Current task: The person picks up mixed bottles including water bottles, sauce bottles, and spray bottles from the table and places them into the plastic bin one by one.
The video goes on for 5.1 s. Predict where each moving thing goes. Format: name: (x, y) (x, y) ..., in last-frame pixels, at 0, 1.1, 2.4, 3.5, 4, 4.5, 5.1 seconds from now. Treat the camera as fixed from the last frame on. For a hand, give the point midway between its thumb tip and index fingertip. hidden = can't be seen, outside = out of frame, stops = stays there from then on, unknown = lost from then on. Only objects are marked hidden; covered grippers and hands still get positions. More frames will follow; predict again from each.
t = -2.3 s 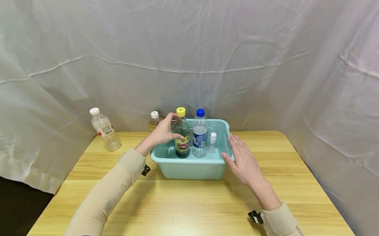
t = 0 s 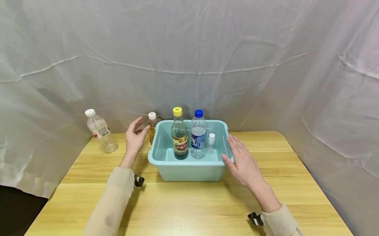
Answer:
white-capped bottle with yellow and red label: (153, 128) (153, 128) (148, 132) hidden hidden (187, 136) (205, 145)
left hand: (146, 122) (153, 123) (144, 122) (135, 118) (151, 121) (179, 128) (201, 135)

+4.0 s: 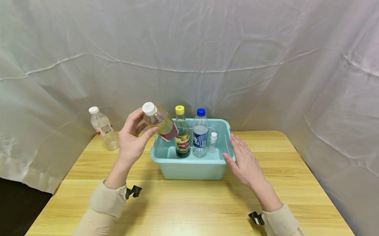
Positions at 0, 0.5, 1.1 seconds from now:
white-capped bottle with yellow and red label: (162, 123) (186, 131) (205, 140)
left hand: (153, 119) (181, 126) (203, 134)

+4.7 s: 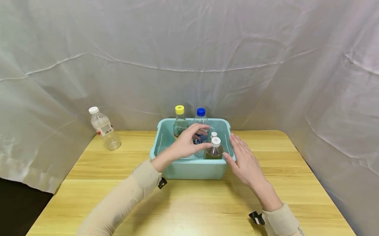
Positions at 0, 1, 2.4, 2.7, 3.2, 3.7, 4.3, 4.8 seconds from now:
clear white-capped water bottle: (105, 129) (105, 129) (104, 128) (104, 129) (104, 129) (105, 130) (108, 127) (108, 121)
left hand: (212, 136) (163, 117) (99, 119) (99, 120) (99, 121) (99, 122) (103, 119) (103, 115)

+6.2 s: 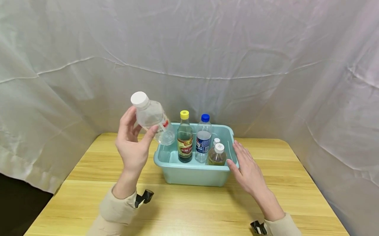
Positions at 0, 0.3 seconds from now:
clear white-capped water bottle: (154, 119) (170, 126)
left hand: (148, 116) (165, 122)

